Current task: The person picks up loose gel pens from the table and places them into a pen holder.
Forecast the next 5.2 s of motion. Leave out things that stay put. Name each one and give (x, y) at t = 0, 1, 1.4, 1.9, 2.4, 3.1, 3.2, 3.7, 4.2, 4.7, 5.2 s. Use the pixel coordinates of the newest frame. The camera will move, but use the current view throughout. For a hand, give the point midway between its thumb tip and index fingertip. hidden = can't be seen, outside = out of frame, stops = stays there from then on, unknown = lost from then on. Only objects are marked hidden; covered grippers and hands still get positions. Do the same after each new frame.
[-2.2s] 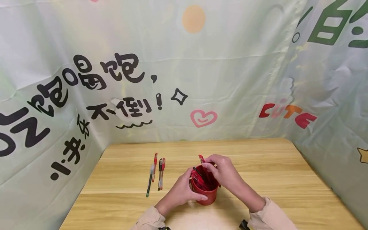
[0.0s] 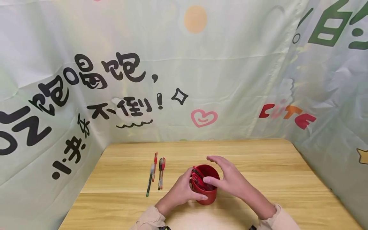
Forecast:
gel pen with grey cap: (151, 180) (151, 180) (151, 180) (151, 180) (151, 180) (149, 178) (149, 178) (146, 179) (147, 176) (156, 169) (168, 166)
left hand: (209, 183) (209, 182) (210, 183) (182, 173) (155, 167) (153, 174) (153, 174) (152, 172) (154, 168) (164, 162) (176, 154)
right hand: (208, 169) (208, 182) stops

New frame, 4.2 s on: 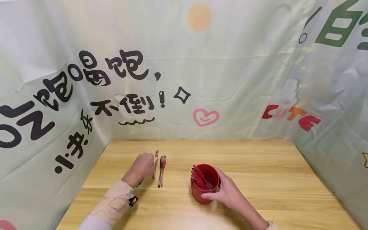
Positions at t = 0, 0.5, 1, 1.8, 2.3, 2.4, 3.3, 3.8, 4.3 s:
gel pen with grey cap: (147, 173) (156, 166) (168, 165) (193, 171) (198, 179) (199, 180) (201, 185) (200, 183) (198, 182)
left hand: (154, 166) (165, 160) (177, 153) (194, 165) (200, 178) (202, 181) (204, 187) (202, 182) (186, 160)

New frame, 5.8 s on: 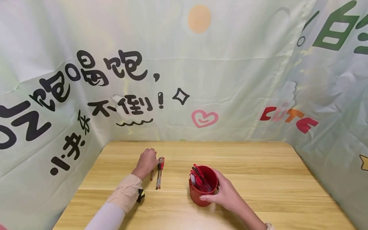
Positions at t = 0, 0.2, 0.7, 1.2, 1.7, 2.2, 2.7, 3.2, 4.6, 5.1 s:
red gel pen: (153, 167) (153, 168) (150, 166) (148, 165) (158, 157) (173, 152) (184, 161) (195, 170) (199, 183) (198, 182)
left hand: (158, 160) (159, 161) (155, 162) (154, 162) (164, 149) (178, 145) (191, 156) (200, 169) (201, 186) (200, 183)

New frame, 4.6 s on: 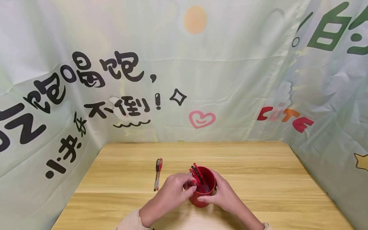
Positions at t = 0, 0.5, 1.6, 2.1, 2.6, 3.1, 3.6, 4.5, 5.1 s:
black gel pen: (156, 174) (156, 174) (156, 174) (156, 174) (149, 183) (145, 184) (142, 185) (148, 183) (152, 198)
left hand: (199, 187) (198, 184) (168, 158) (161, 160) (159, 165) (159, 168) (157, 170) (171, 153) (178, 157)

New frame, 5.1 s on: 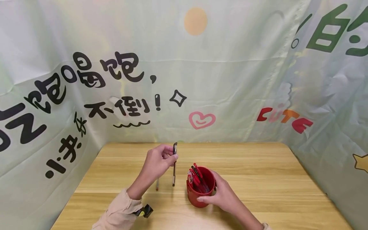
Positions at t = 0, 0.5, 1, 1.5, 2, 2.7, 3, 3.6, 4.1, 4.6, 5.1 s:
black gel pen: (174, 164) (183, 166) (188, 171) (192, 179) (193, 182) (194, 184) (194, 184) (194, 184) (192, 180) stops
left hand: (179, 155) (184, 160) (189, 168) (193, 180) (195, 185) (197, 188) (197, 188) (195, 185) (182, 171) (169, 159) (164, 161)

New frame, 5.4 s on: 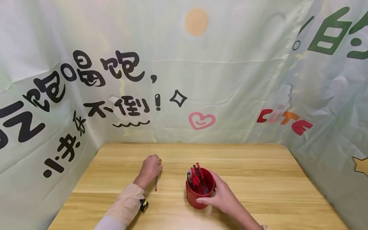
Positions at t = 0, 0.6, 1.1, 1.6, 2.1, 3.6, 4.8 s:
red gel pen: (158, 175) (155, 173) (159, 168) (171, 173) (183, 177) (194, 180) (198, 186)
left hand: (161, 166) (163, 164) (169, 160) (179, 156) (187, 160) (193, 176) (197, 184)

